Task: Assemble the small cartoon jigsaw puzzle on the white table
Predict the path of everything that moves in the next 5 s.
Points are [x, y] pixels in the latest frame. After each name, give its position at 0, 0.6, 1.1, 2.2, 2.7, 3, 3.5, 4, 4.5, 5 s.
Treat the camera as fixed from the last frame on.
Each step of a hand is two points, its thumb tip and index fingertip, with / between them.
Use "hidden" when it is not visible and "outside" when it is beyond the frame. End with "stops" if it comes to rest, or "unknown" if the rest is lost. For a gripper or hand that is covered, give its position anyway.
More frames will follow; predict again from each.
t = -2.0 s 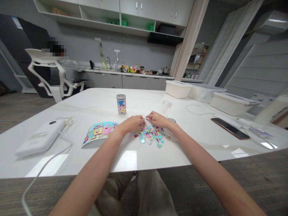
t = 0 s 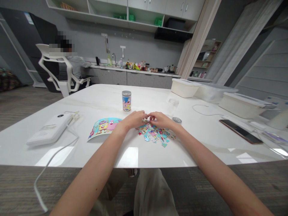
left hand: [144, 122]/[146, 120] [144, 122]/[146, 119] [144, 122]/[144, 119] [143, 120]/[145, 119] [146, 116]/[145, 118] [150, 117]/[145, 119] [149, 116]/[145, 119] [145, 114]/[143, 117] [143, 120]/[142, 121] [140, 118]/[140, 120]
right hand: [151, 122]/[146, 120] [151, 122]/[148, 122] [152, 122]/[147, 121] [154, 120]/[147, 118] [148, 116]/[149, 113] [149, 113]/[150, 110] [149, 112]/[150, 111] [150, 113]/[151, 110] [150, 116]/[151, 110] [154, 114]/[154, 108]

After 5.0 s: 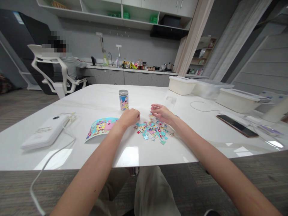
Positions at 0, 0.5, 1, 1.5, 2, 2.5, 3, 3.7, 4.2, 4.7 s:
left hand: [138, 117]/[138, 119] [139, 117]/[138, 116] [141, 119]/[141, 120] [150, 128]/[147, 122] [146, 124]/[145, 120] [146, 123]/[145, 120] [151, 134]/[148, 122] [149, 134]/[148, 121] [147, 123]/[146, 120] [150, 133]/[149, 120]
right hand: [152, 112]/[152, 106] [158, 114]/[155, 110] [161, 114]/[157, 112] [159, 111]/[158, 113] [171, 118]/[173, 127] [157, 114]/[162, 123] [155, 116]/[161, 122] [160, 130]/[165, 133] [154, 123]/[156, 125] [161, 137]/[163, 140]

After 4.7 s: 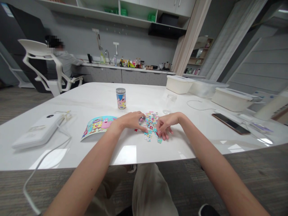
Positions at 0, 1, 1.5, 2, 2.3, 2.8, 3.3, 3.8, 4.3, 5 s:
left hand: [147, 132]/[146, 119] [147, 130]/[145, 118] [147, 128]/[145, 118] [147, 125]/[144, 119] [145, 124]/[146, 121] [146, 125]/[146, 121] [145, 123]/[147, 123] [142, 121]/[146, 121] [141, 122]/[146, 122] [142, 124]/[146, 122]
right hand: [158, 135]/[160, 138] [151, 126]/[149, 130] [151, 129]/[149, 133] [148, 117]/[147, 121] [151, 111]/[149, 110] [150, 118]/[147, 116] [151, 118]/[147, 117] [155, 118]/[146, 117] [156, 119]/[146, 117] [158, 118]/[147, 116]

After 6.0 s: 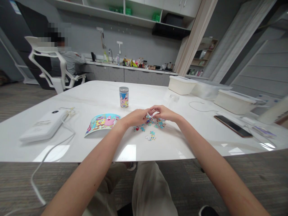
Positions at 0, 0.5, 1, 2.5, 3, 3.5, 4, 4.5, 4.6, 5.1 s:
right hand: [154, 118]/[148, 113] [154, 118]/[148, 112] [156, 118]/[148, 112] [155, 119]/[150, 115] [155, 117]/[150, 115] [160, 114]/[155, 116] [150, 116]/[147, 113] [149, 115]/[147, 112] stops

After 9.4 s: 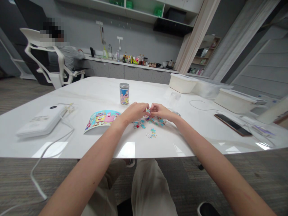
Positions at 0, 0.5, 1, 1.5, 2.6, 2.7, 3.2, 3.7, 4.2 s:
left hand: [146, 112]/[147, 111] [146, 111]/[147, 111] [145, 110]/[143, 109] [139, 112]/[138, 114] [129, 109]/[128, 109] [128, 109]/[127, 109] [134, 111]/[133, 112] [137, 113]/[137, 113] [136, 109]/[138, 110]
right hand: [147, 115]/[151, 111] [147, 115]/[151, 111] [148, 114]/[149, 112] [148, 120]/[146, 117] [156, 111]/[155, 110] [156, 111]/[155, 110] [156, 109]/[154, 110] [155, 110]/[152, 111] [153, 110]/[150, 109]

